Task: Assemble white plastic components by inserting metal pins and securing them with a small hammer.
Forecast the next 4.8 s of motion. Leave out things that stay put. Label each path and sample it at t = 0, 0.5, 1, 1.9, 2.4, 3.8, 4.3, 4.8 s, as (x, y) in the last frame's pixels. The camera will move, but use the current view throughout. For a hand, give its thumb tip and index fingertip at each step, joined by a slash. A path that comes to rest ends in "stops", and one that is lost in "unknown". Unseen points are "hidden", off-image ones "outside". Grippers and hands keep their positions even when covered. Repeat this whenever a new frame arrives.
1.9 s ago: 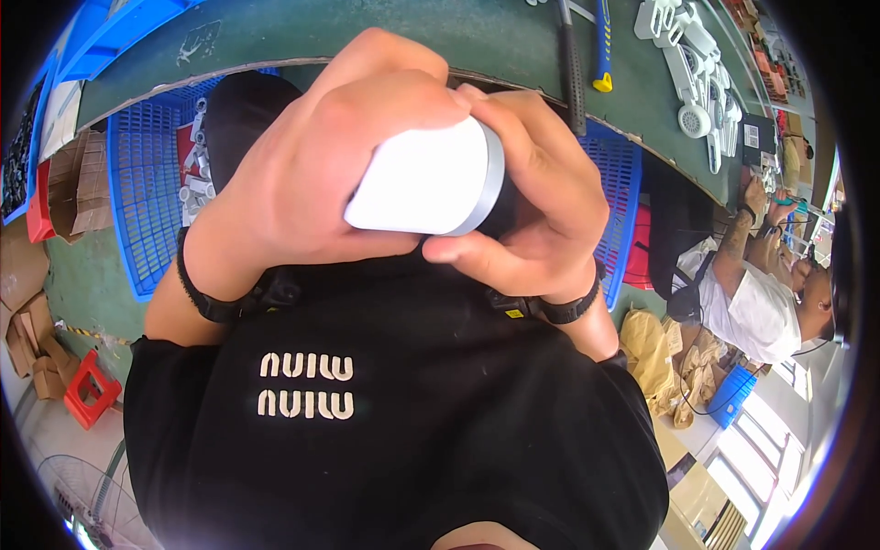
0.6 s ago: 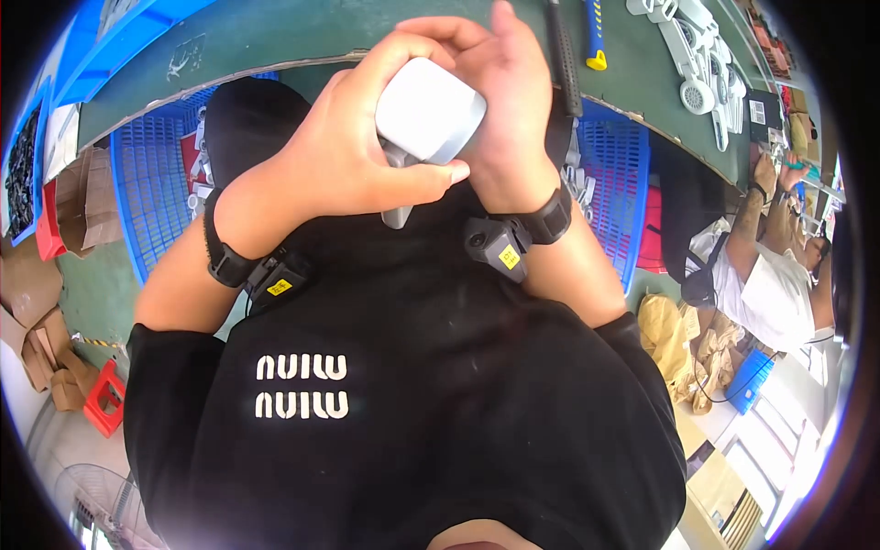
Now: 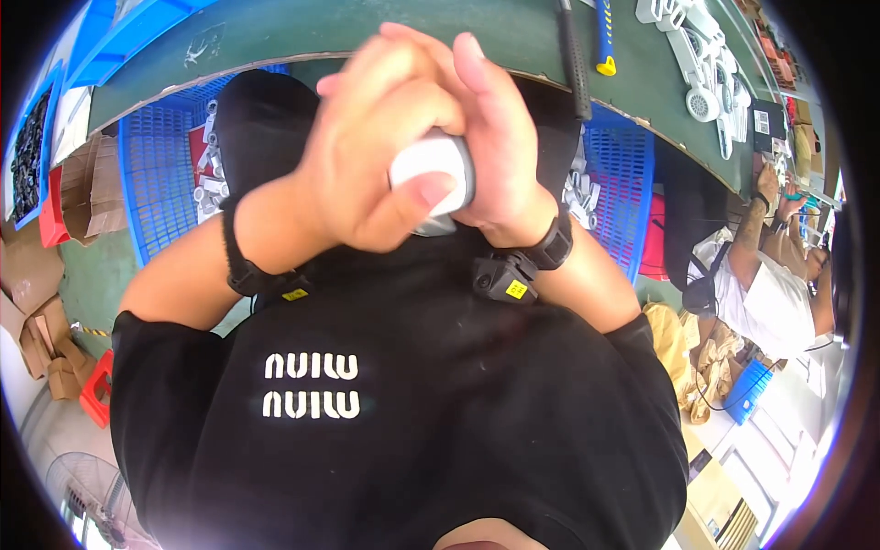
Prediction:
white plastic component with grey ring: (432, 176) (407, 207) (385, 188) (405, 231) (417, 202) (180, 228) hidden hidden
small hammer with black grip and yellow face: (573, 58) (573, 58) (573, 58) (573, 58) (573, 58) outside outside (716, 88)
left hand: (455, 211)/(450, 115) (429, 284)/(498, 88) (431, 263)/(461, 99) (412, 207)/(438, 191) (431, 164)/(454, 164) (181, 203)/(174, 203) (258, 202)/(245, 199) (242, 195)/(231, 196)
right hand: (460, 41)/(367, 65) (505, 19)/(337, 72) (460, 9)/(298, 124) (528, 43)/(357, 72) (508, 54)/(384, 78) (563, 22)/(587, 11) (600, 48)/(608, 24) (690, 107)/(717, 107)

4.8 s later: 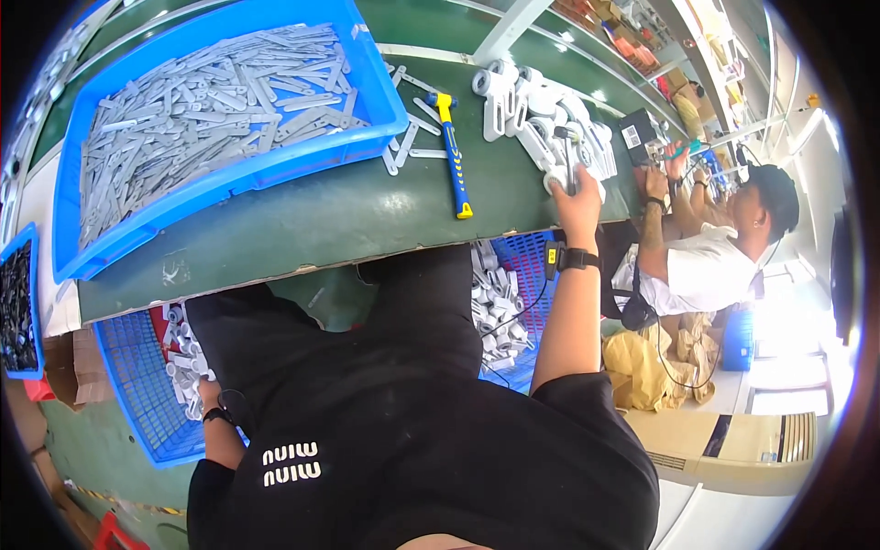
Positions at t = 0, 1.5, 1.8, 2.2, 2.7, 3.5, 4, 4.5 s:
small hammer with black grip and yellow face: (568, 154) (406, 159) (396, 165) (389, 166) (418, 161) (371, 154) (361, 166) (358, 178)
white plastic component with slotted arm: (546, 159) (318, 219) (315, 221) (300, 230) (300, 230) (314, 225) (316, 228) (329, 222)
grey insert strip: hidden hidden hidden hidden (176, 139) (328, 203) (333, 214) (337, 216)
left hand: (211, 369)/(201, 370) (314, 238)/(307, 217) (281, 209)/(275, 191) (159, 145)/(161, 135) (185, 146)/(183, 143) (319, 230)/(297, 185) (319, 234)/(306, 222) (324, 230)/(318, 223)
right hand: (553, 182)/(576, 166) (376, 202)/(372, 179) (374, 210)/(365, 190) (372, 202)/(360, 188) (391, 193)/(377, 183) (351, 186)/(355, 187) (346, 206)/(353, 206) (349, 211)/(359, 208)

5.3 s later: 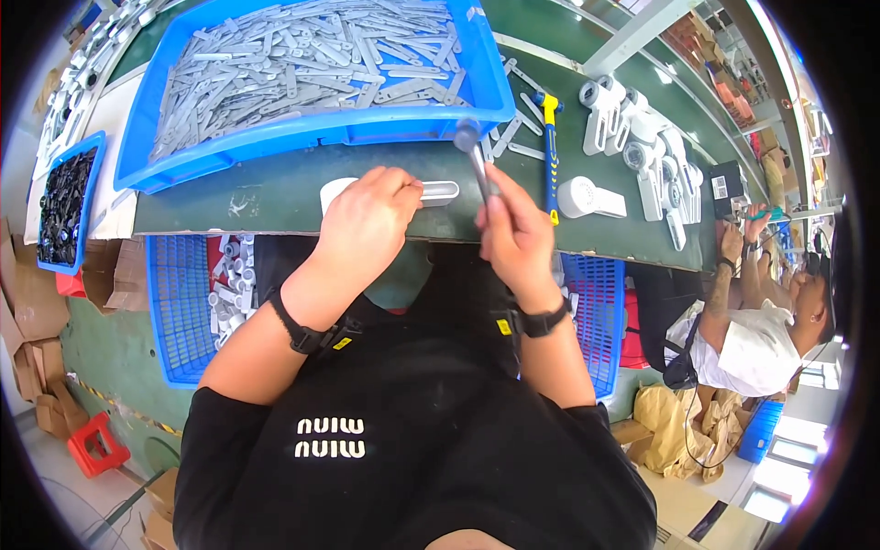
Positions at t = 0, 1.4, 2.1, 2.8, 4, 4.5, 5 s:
small hammer with black grip and yellow face: (480, 173) (523, 202) (473, 218) (485, 189) (438, 197) (422, 203) (416, 191)
white plastic component with slotted arm: (406, 192) (399, 191) (402, 173) (426, 174) (409, 180) stops
grey insert strip: (433, 190) (431, 189) (377, 197) (400, 179) (381, 183) (374, 185) (373, 184)
left hand: (410, 205)/(413, 196) (408, 204)/(413, 189) (381, 206)/(381, 190) (393, 194)/(396, 180) (399, 191)/(378, 162) (400, 193)/(375, 159) (380, 192)/(353, 148)
right hand: (487, 204)/(484, 170) (517, 248)/(519, 203) (482, 257)/(479, 215) (479, 238)/(477, 191) (454, 239)/(441, 193) (454, 234)/(440, 192) (440, 229)/(425, 184)

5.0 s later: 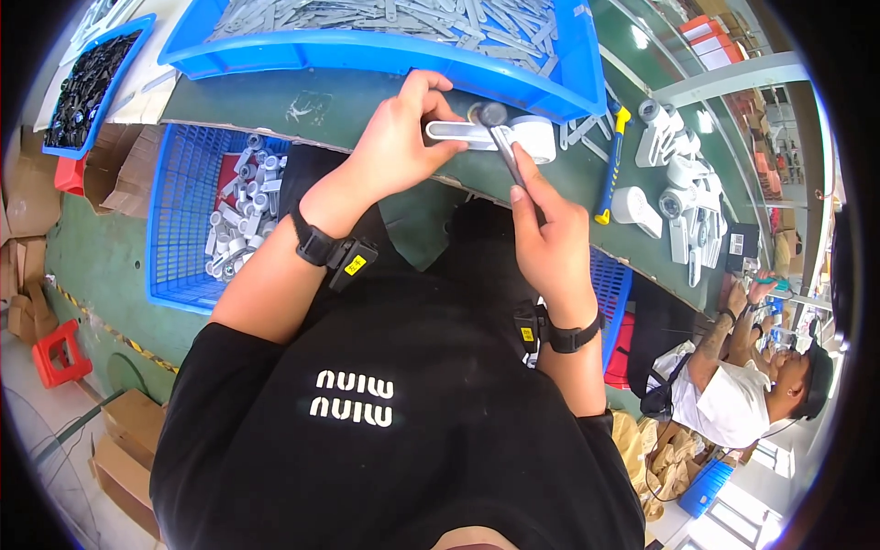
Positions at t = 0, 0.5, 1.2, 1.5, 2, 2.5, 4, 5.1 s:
small hammer with black grip and yellow face: (505, 151) (457, 160) (573, 162) (585, 175) (588, 168) (585, 153) (557, 186) (597, 125)
white plastic component with slotted arm: (495, 137) (501, 138) (505, 139) (513, 143) (483, 119) (565, 144) stops
grey insert strip: (458, 131) (469, 134) (472, 131) (477, 134) hidden hidden hidden hidden
left hand: (461, 142)/(450, 89) (453, 142)/(443, 94) (460, 142)/(456, 126) (462, 142)/(459, 127) (467, 107)/(443, 51) (531, 108)/(533, 94) outside (505, 126)/(493, 107)
right hand: (517, 195)/(516, 147) (479, 198)/(477, 150) (547, 210)/(557, 170) (543, 210)/(555, 170) (575, 194)/(574, 159) (570, 179)/(563, 148) (534, 206)/(533, 183) (553, 152)/(541, 132)

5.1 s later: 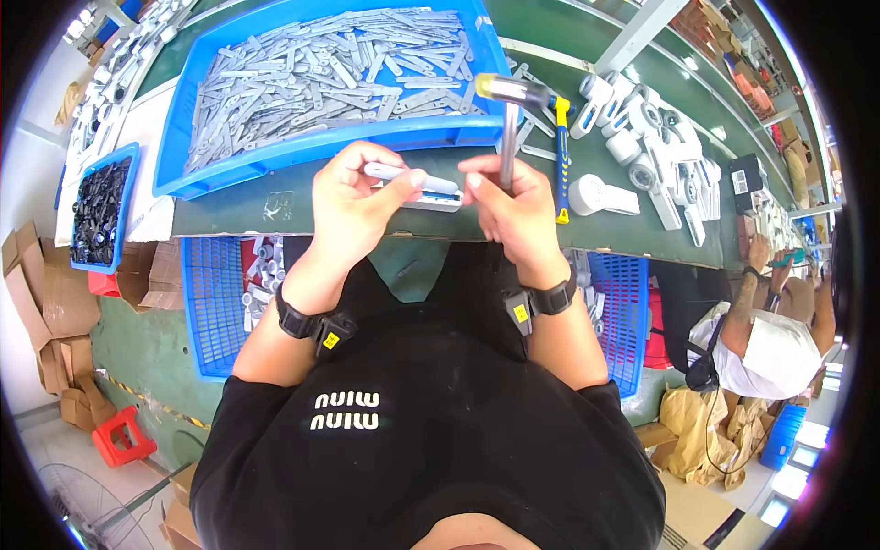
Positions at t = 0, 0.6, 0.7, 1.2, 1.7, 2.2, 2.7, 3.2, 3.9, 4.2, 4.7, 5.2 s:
small hammer with black grip and yellow face: (509, 137) (480, 158) (483, 155) (478, 156) (469, 168) (467, 165) (482, 178) (516, 202) (485, 210) (520, 207) (487, 226) (487, 189)
white plastic component with slotted arm: (419, 197) (370, 206) (370, 203) (382, 198) (393, 196) (377, 193) (387, 198) (388, 199) (380, 200) (395, 209) (407, 192) (416, 190)
grey insert strip: (411, 179) (421, 190) (432, 187) (429, 190) (434, 193) (446, 192) (446, 197) (449, 195) (444, 194) (457, 220) (403, 208) (412, 188)
left hand: (419, 178)/(404, 165) (431, 202)/(407, 157) (424, 198)/(402, 151) (420, 204)/(403, 182) (419, 207)/(404, 191) (429, 205)/(431, 188) (428, 204)/(430, 199) (430, 202)/(429, 201) (429, 202)/(426, 197) (433, 220)/(452, 209) (406, 217)/(402, 186) (408, 204)/(406, 196)
right hand: (473, 182)/(460, 166) (451, 192)/(447, 187) (460, 189)/(454, 187) (459, 190)/(449, 185) (456, 196)/(459, 190) (453, 196)/(457, 193) (495, 222)/(488, 181) (527, 254)/(521, 205) (513, 249)/(501, 210) (526, 246)/(527, 205) (497, 263)/(494, 223) (495, 240)/(486, 193)

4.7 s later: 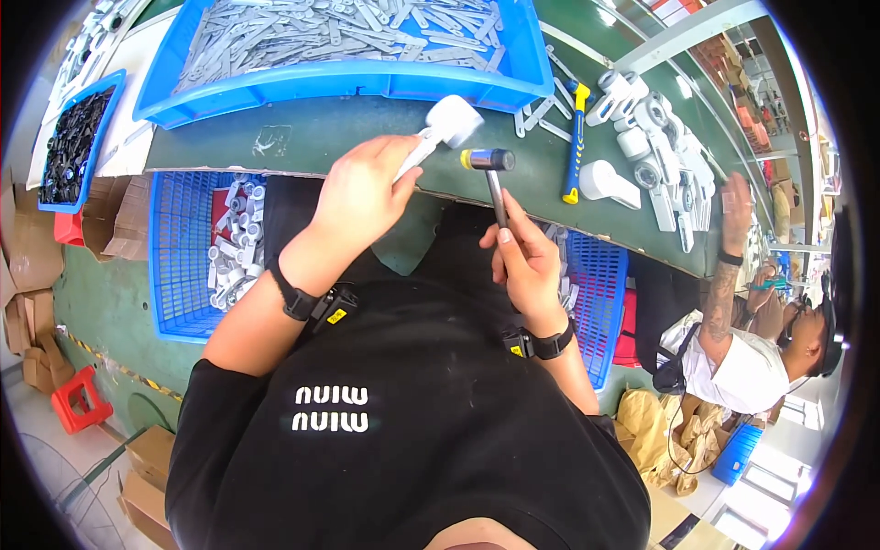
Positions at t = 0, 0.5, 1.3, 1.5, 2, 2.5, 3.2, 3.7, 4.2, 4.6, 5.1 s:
small hammer with black grip and yellow face: (495, 192) (510, 151) (528, 142) (480, 158) (479, 161) (451, 166) (417, 167) (511, 148) (465, 171) (653, 181) (657, 194)
white plastic component with slotted arm: (436, 135) (449, 137) (447, 136) (434, 140) (426, 145) (433, 145) (442, 144) (433, 146) (435, 144) (341, 214) (195, 274)
grey insert strip: (411, 159) (423, 140) (425, 139) (406, 152) (398, 151) (397, 155) (400, 155) (399, 153) (399, 153) hidden hidden
left hand: (413, 170)/(414, 137) (416, 157)/(416, 148) (421, 157)/(416, 149) (417, 157)/(410, 140) (416, 163)/(379, 111) (417, 167)/(387, 114) (417, 165)/(384, 103) (418, 167)/(386, 113) (415, 165)/(392, 116) (291, 198)/(295, 188) (189, 286)/(194, 290)
right hand: (501, 232)/(502, 190) (508, 205)/(510, 154) (506, 206)/(504, 154) (506, 212)/(501, 157) (495, 217)/(483, 158) (484, 216)/(467, 162) (456, 215)/(425, 163) (501, 210)/(492, 160) (492, 220)/(482, 173) (627, 208)/(637, 183) (622, 215)/(633, 192)

